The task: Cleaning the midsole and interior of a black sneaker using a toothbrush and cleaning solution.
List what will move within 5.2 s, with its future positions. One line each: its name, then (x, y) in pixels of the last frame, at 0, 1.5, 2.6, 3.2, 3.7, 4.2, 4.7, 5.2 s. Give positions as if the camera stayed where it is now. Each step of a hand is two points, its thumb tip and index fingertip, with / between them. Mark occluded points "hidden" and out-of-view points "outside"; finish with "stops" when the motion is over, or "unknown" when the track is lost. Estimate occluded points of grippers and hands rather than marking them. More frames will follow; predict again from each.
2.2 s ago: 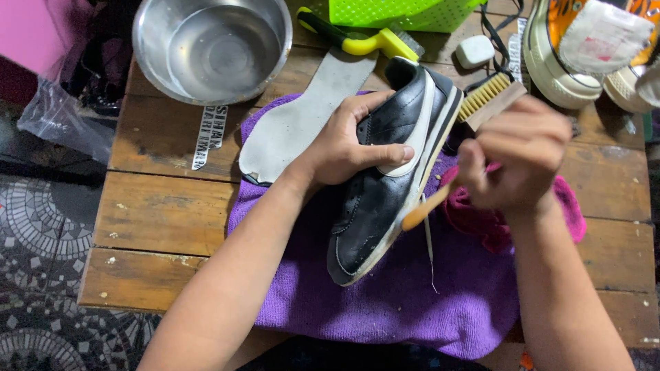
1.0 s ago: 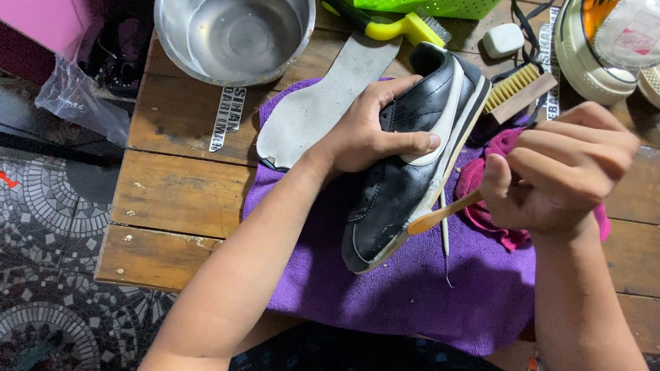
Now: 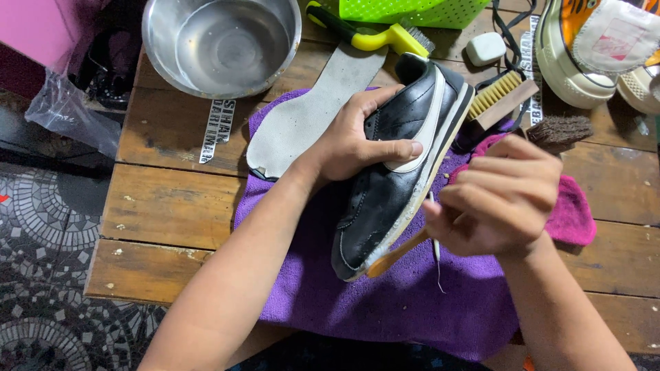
wooden toothbrush: (411, 243) (451, 183) (449, 195) (451, 192) (429, 218) (436, 214) (453, 207) (415, 309)
left hand: (422, 146)/(411, 124) (419, 146)/(422, 116) (421, 145)/(423, 114) (423, 146)/(421, 122) (421, 146)/(419, 122) (422, 146)/(422, 119) stops
right hand: (433, 197)/(454, 203) (476, 130)/(491, 158) (473, 144)/(498, 169) (476, 139)/(514, 174) (454, 166)/(489, 189) (460, 166)/(491, 192) (478, 157)/(517, 189) (418, 258)/(383, 240)

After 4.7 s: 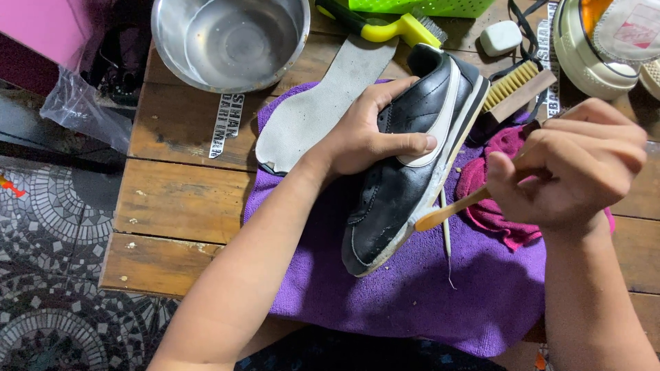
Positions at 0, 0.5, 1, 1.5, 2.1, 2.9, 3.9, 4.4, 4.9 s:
wooden toothbrush: (464, 203) (426, 306) (422, 298) (411, 314) (477, 181) (469, 175) (496, 134) (467, 178) (487, 141)
right hand: (492, 152)/(531, 185) (429, 254)/(393, 236) (421, 248)/(394, 232) (403, 259)/(385, 247) (506, 122)/(514, 129) (507, 106)/(514, 107) (534, 81)/(540, 84) (521, 106)/(519, 103) (530, 87)/(530, 85)

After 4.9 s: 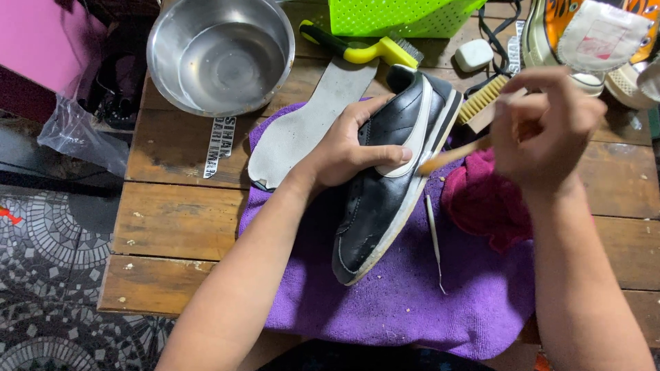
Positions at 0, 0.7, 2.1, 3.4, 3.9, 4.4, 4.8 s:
wooden toothbrush: (464, 151) (397, 245) (425, 230) (465, 155) (443, 183) (408, 227) (405, 230)
right hand: (498, 101)/(498, 99) (429, 195)/(424, 193) (460, 185)/(453, 188) (492, 106)/(489, 103) (475, 126)/(473, 122) (443, 170)/(440, 170) (438, 178)/(433, 174)

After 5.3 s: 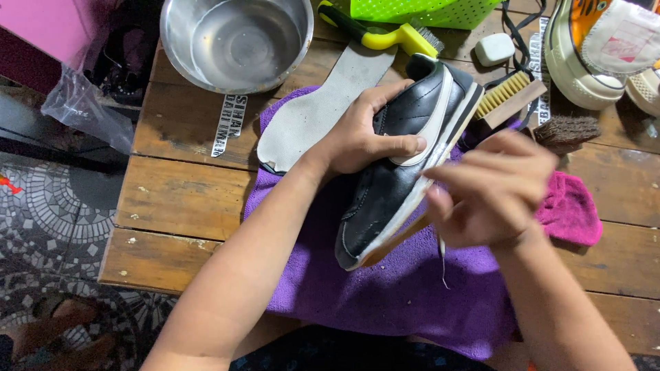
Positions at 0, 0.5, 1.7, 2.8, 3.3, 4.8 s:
black sneaker with white swoosh: (404, 164) (407, 166) (406, 164) (404, 164) (387, 188) (385, 186)
wooden toothbrush: (408, 233) (443, 200) (443, 195) (432, 203) (435, 204) (438, 196)
left hand: (425, 142)/(428, 110) (427, 144)/(432, 108) (426, 141)/(434, 104) (422, 142)/(419, 115) (420, 151)/(387, 147) (418, 136)/(405, 129)
right hand: (438, 180)/(429, 172) (475, 152)/(476, 132) (487, 137)/(480, 143) (473, 139)/(464, 139) (468, 150)/(462, 142) (458, 142)/(458, 135)

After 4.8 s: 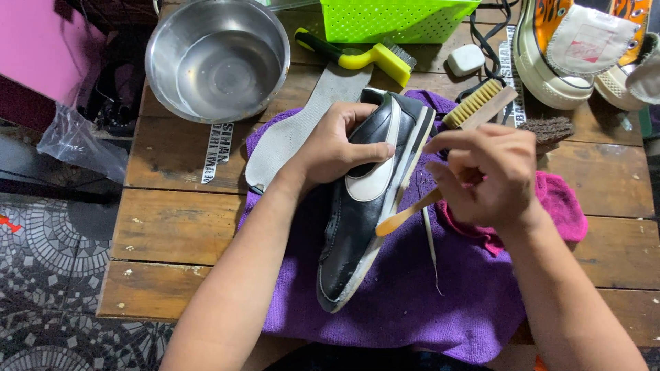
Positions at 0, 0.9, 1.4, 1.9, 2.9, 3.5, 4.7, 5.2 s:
wooden toothbrush: (419, 206) (414, 210) (415, 213) (424, 199) (376, 268) (376, 274) (442, 221) (422, 200)
left hand: (396, 150)/(384, 144) (396, 149)/(392, 130) (395, 149)/(401, 120) (396, 149)/(402, 117) (394, 147)/(400, 114) (394, 147)/(399, 120) (397, 147)/(401, 111) (396, 148)/(397, 121)
right hand: (432, 154)/(433, 147) (424, 161)/(425, 152) (433, 171)/(437, 155) (440, 164)/(451, 166) (388, 232)/(386, 207) (385, 234)/(377, 214) (464, 167)/(470, 180) (439, 153)/(437, 136)

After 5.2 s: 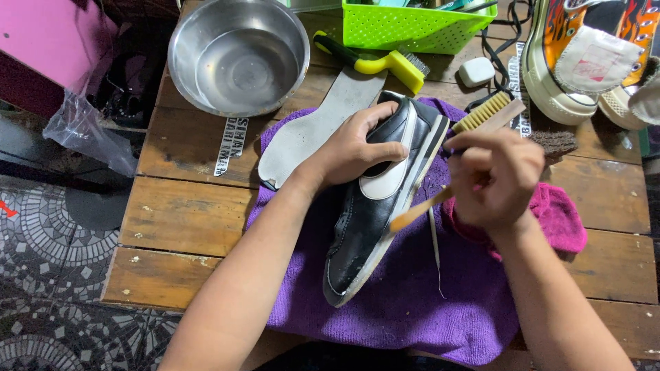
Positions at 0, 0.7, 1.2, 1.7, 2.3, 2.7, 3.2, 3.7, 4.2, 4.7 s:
wooden toothbrush: (432, 201) (450, 170) (465, 151) (456, 159) (443, 187) (441, 166) (447, 175) (433, 215) (447, 202) (425, 221)
left hand: (409, 150)/(410, 125) (409, 150)/(414, 118) (408, 150)/(415, 118) (410, 150)/(413, 125) (402, 154)/(404, 127) (398, 149)/(392, 131) (400, 149)/(395, 130) stops
right hand: (451, 157)/(450, 140) (477, 124)/(470, 128) (487, 121)/(482, 130) (482, 122)/(472, 122) (464, 140)/(459, 135) (458, 131)/(461, 130) (456, 161)/(463, 173) (449, 213)/(435, 201) (451, 210)/(443, 196) (430, 217)/(429, 208)

